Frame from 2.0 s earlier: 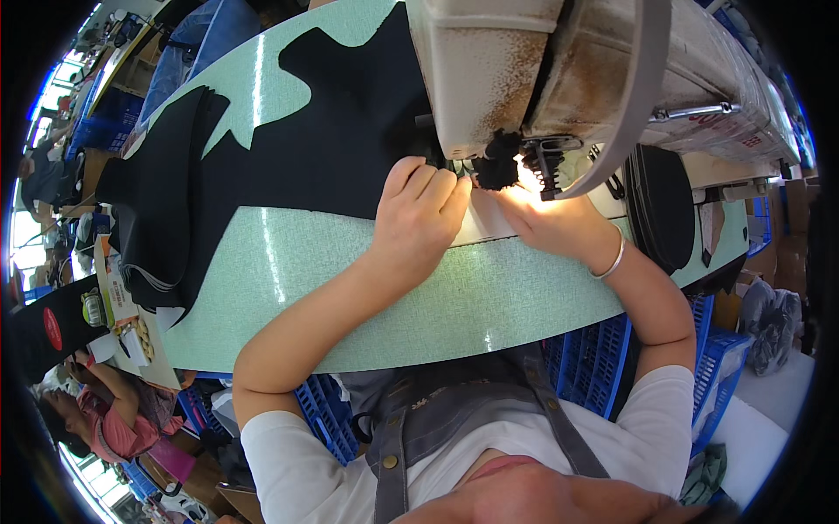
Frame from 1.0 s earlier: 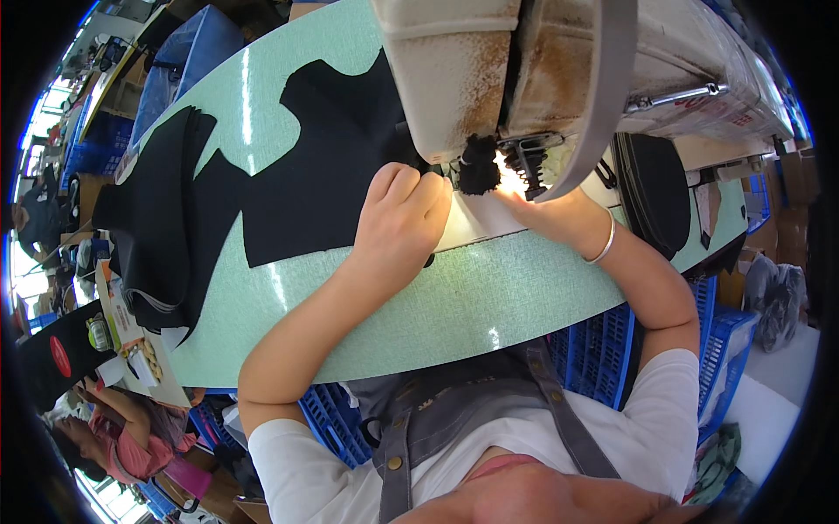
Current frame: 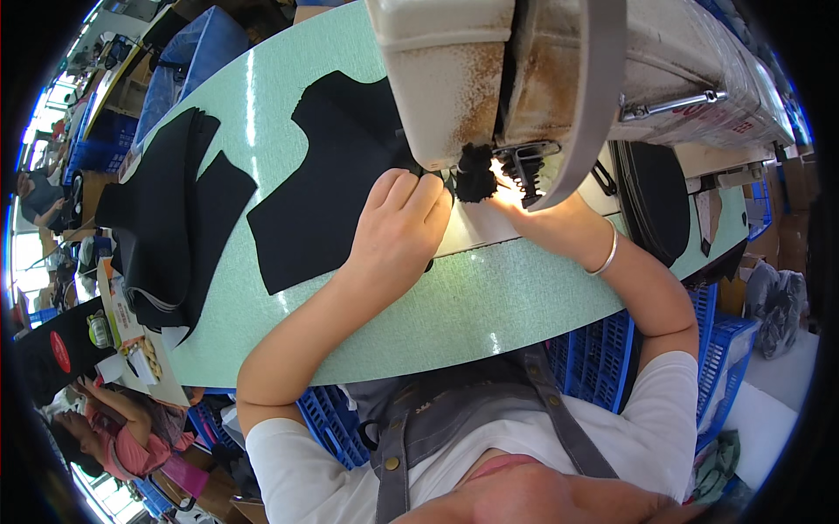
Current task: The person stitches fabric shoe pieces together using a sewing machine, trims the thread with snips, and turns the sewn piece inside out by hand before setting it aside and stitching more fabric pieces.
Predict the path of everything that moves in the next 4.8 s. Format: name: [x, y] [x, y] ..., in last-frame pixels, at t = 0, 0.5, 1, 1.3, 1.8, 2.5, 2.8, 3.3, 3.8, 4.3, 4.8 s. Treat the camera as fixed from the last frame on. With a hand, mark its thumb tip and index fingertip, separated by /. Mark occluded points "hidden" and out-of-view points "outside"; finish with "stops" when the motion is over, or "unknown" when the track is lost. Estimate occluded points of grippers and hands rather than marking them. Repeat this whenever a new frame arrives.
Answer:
black fabric shoe upper with grey lining: [334, 177] [347, 186] [338, 177] [344, 181] [351, 183] [337, 163] [377, 227] stops
left hand: [430, 219]/[437, 205] [440, 227]/[444, 214] [416, 212]/[422, 194] [428, 237]/[429, 235] [427, 232]/[447, 202] [430, 220]/[433, 207] [394, 47]/[390, 31] [392, 56]/[395, 41] [410, 11]/[417, 1] [422, 9]/[439, 2] [393, 1]/outside
right hand: [494, 201]/[483, 184] [499, 210]/[479, 194] [505, 175]/[497, 165] [505, 206]/[489, 191] [498, 201]/[478, 185] [504, 208]/[496, 197] [566, 160]/[568, 157] [542, 158]/[548, 153] [540, 157]/[544, 147] [542, 151]/[540, 130] [545, 153]/[545, 135]

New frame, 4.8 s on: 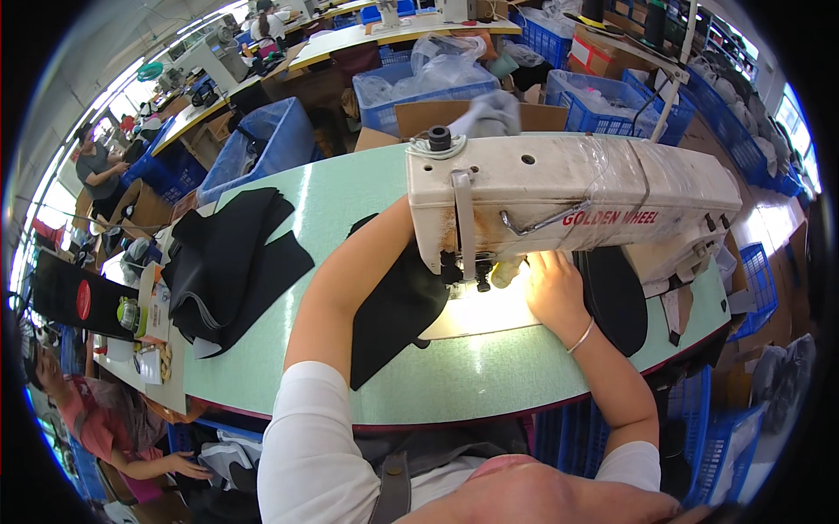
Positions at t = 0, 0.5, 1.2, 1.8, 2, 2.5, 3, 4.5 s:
grey stitched fabric bootie: [489, 118] [325, 208] [321, 217] [331, 215] [333, 213] [334, 212] [353, 172] [303, 373]
black thread snips: hidden [531, 290] [390, 270] [400, 262] [397, 262] [393, 251] [522, 310] [551, 266]
left hand: [434, 149]/[457, 144] [373, 216]/[390, 199] [387, 244]/[385, 229] [380, 232]/[405, 234] [381, 233]/[404, 233] [380, 229]/[413, 228] [352, 190]/[371, 215] [326, 415]/[337, 387]
right hand: [530, 274]/[531, 260] [547, 293]/[547, 287] [401, 246]/[383, 274] [412, 238]/[389, 261] [409, 238]/[387, 261] [407, 230]/[392, 252] [527, 315]/[528, 291] [351, 372]/[316, 361]

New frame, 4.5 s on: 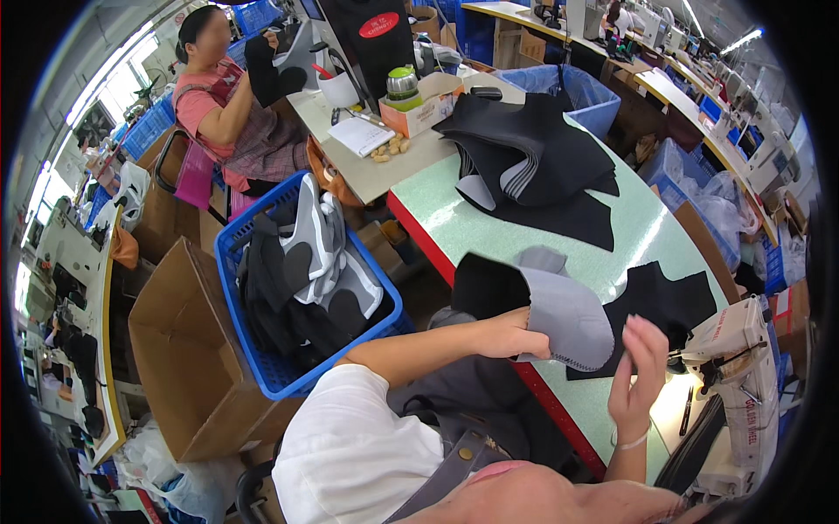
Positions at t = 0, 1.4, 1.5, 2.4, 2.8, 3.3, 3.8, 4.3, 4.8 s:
black fabric shoe upper with grey lining: [655, 312] [655, 312] [655, 312] [655, 312] [655, 312] [637, 330] [639, 327] [638, 325] [649, 320]
grey stitched fabric bootie: [551, 308] [538, 384] [540, 387] [589, 430] outside hidden hidden hidden hidden
left hand: [542, 355]/[562, 344] [555, 416]/[561, 408] [554, 420]/[561, 411] [568, 444]/[573, 437] [554, 399]/[567, 406] [537, 333]/[583, 339] [572, 330]/[606, 334] [568, 335]/[601, 337] [592, 335]/[609, 340]
right hand: [617, 355]/[625, 330] [569, 435]/[593, 425] [572, 434]/[597, 423] [636, 459]/[634, 474] unknown

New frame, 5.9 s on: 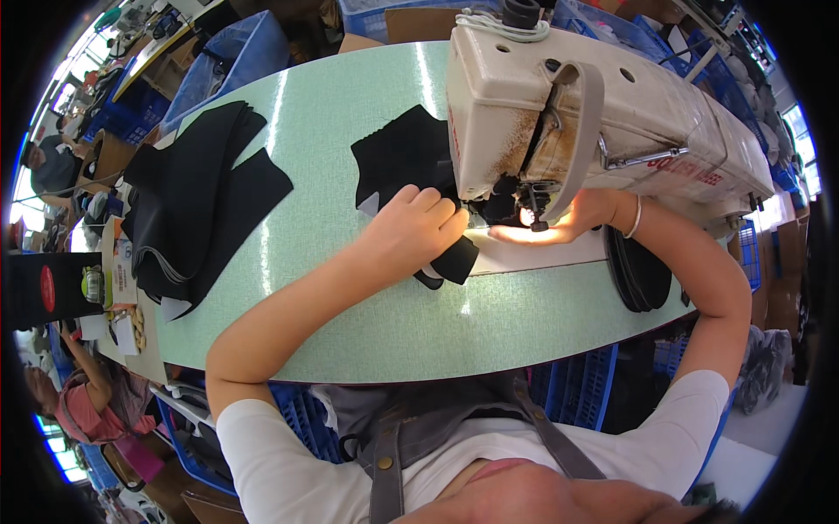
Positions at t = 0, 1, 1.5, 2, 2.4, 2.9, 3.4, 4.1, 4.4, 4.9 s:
left hand: [439, 236]/[450, 225] [425, 259]/[461, 229] [432, 262]/[464, 235] [427, 252]/[463, 228] [429, 248]/[462, 228] [431, 250]/[463, 229] [445, 257]/[466, 237] [440, 251]/[468, 229] [442, 249]/[467, 232] [447, 255]/[464, 238]
right hand: [536, 207]/[509, 219] [512, 236]/[497, 225] [502, 240]/[495, 230] [549, 244]/[537, 221] [544, 226]/[536, 222] [533, 231]/[510, 222] [509, 250]/[504, 236] [507, 252]/[494, 229] stops

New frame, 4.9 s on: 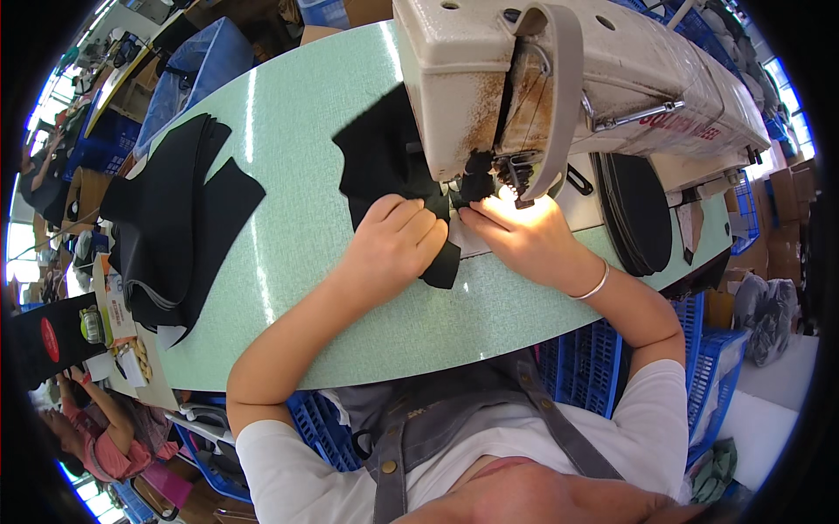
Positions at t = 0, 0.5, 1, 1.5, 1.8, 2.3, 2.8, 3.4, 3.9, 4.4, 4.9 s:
black fabric shoe upper with grey lining: [389, 164] [386, 164] [395, 177] [394, 165] [393, 159] [386, 145] [388, 134] [400, 154] [399, 148] [395, 131] [381, 137]
left hand: [427, 241]/[441, 222] [426, 245]/[441, 222] [421, 257]/[447, 223] [423, 257]/[447, 222] [419, 251]/[444, 221] [423, 229]/[438, 216] [432, 222]/[446, 208] [435, 228]/[440, 216] [426, 218]/[436, 205] [419, 209]/[428, 201] [414, 236]/[416, 229]
right hand: [488, 232]/[471, 213] [486, 225]/[466, 201] [491, 227]/[471, 203] [485, 232]/[471, 206] [481, 232]/[472, 210] [482, 233]/[481, 220] [517, 193]/[512, 174] [498, 224]/[478, 210] [478, 242]/[462, 222] [479, 223]/[461, 207] [493, 210]/[469, 195]

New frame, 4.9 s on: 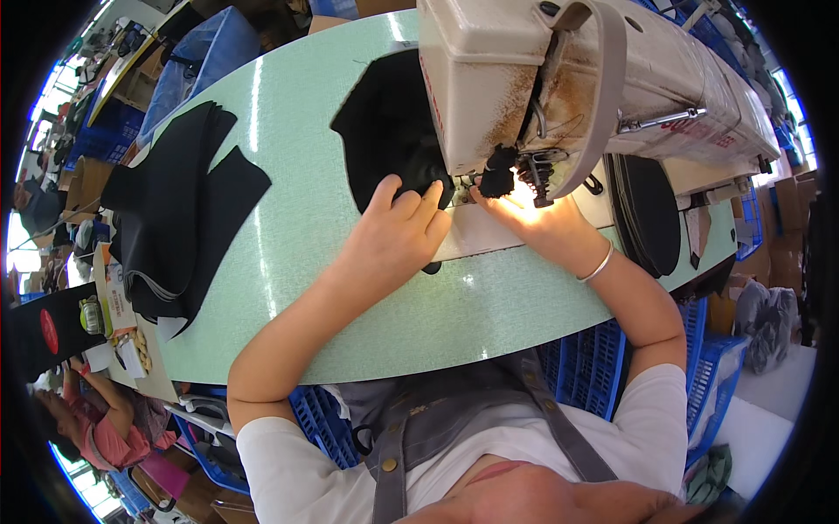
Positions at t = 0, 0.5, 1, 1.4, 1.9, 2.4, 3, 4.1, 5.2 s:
black fabric shoe upper with grey lining: [391, 128] [395, 126] [414, 143] [427, 137] [427, 131] [418, 118] [416, 115] [461, 63] [464, 55]
black fabric shoe upper with grey lining: [160, 196] [160, 196] [160, 196] [160, 196] [160, 196] [160, 196] [160, 196] [160, 196] [142, 209]
left hand: [422, 230]/[424, 223] [418, 221]/[429, 211] [431, 250]/[442, 236] [439, 239]/[453, 225] [440, 230]/[458, 217] [434, 220]/[453, 207] [434, 213]/[449, 199] [459, 186]/[457, 165] [166, 160]/[177, 167]
right hand: [502, 206]/[479, 190] [512, 204]/[503, 192] [520, 215]/[499, 203] [499, 224]/[486, 209] [498, 226]/[482, 207] [496, 218]/[477, 200] [500, 215]/[479, 198] [514, 181]/[494, 166] [630, 122]/[637, 104]

